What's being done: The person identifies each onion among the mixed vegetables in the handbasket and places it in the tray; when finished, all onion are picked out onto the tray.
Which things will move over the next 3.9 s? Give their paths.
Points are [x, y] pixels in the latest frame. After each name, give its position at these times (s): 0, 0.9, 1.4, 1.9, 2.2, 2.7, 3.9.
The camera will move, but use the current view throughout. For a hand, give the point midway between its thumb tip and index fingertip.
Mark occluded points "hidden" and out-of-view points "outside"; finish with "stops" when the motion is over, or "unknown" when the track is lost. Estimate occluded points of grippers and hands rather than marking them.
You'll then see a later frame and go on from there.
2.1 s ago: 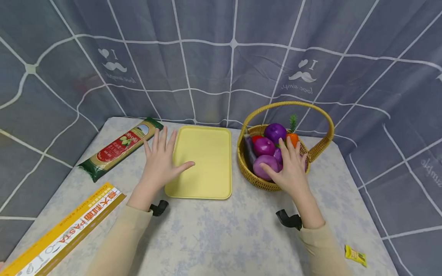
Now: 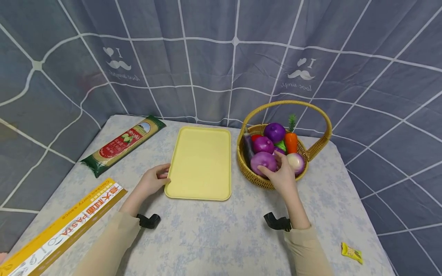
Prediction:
light purple onion: [264, 164] [212, 152] [199, 144] [194, 145] stops
left hand: [168, 171] [166, 180] stops
right hand: [266, 159] [215, 147] [198, 138] [195, 140] [197, 141] [207, 144] [271, 143]

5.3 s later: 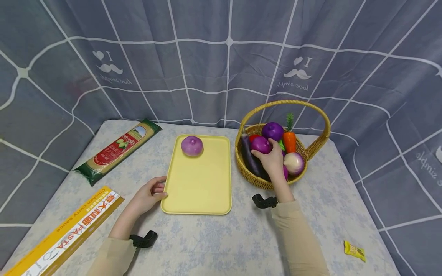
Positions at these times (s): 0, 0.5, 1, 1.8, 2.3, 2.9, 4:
small magenta onion: [261, 146] [260, 146] [232, 147] [212, 151] stops
right hand: [260, 144] [259, 144] [231, 146] [210, 150] [211, 149] [211, 148] [231, 159]

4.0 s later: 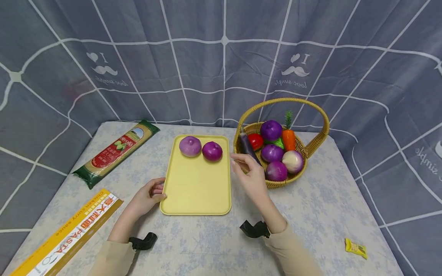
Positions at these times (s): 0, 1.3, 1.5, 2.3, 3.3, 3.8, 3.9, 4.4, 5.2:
white and purple onion: [293, 161] [292, 160] [292, 160] [291, 159] [237, 164] [202, 166] [198, 167] [187, 168] [186, 168]
right hand: [229, 159] [291, 156] [290, 157] [289, 155] [240, 160] [203, 161] [200, 161] [189, 163] [189, 162]

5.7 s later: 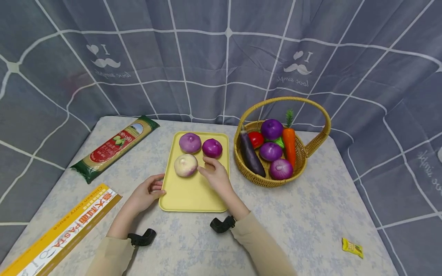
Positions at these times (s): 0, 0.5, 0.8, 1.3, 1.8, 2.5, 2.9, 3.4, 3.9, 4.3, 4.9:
magenta onion with pale top: [280, 169] [280, 169] [280, 169] [280, 169] [279, 170] [279, 168] [279, 169] [269, 162] [231, 166] [214, 171] [212, 171]
right hand: [198, 163] [221, 169] [251, 168] [279, 158] [277, 161] [276, 165] [276, 164] [268, 156] [230, 161] [212, 166] [209, 168]

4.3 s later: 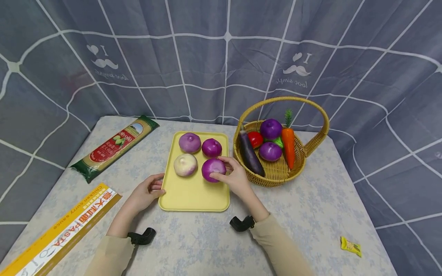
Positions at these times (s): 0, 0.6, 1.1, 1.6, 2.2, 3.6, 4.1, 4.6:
right hand: [212, 166] [208, 167] [209, 164] [211, 166] [229, 165] [273, 147] [270, 148] [270, 149]

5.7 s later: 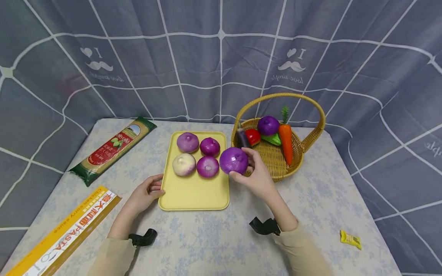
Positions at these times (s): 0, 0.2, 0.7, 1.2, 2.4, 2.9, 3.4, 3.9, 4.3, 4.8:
violet onion: [234, 162] [223, 167] [199, 182] [190, 186] stops
right hand: [235, 161] [223, 167] [198, 181] [188, 186] [196, 186] [223, 164] [258, 132] [272, 122] [273, 126] [268, 127]

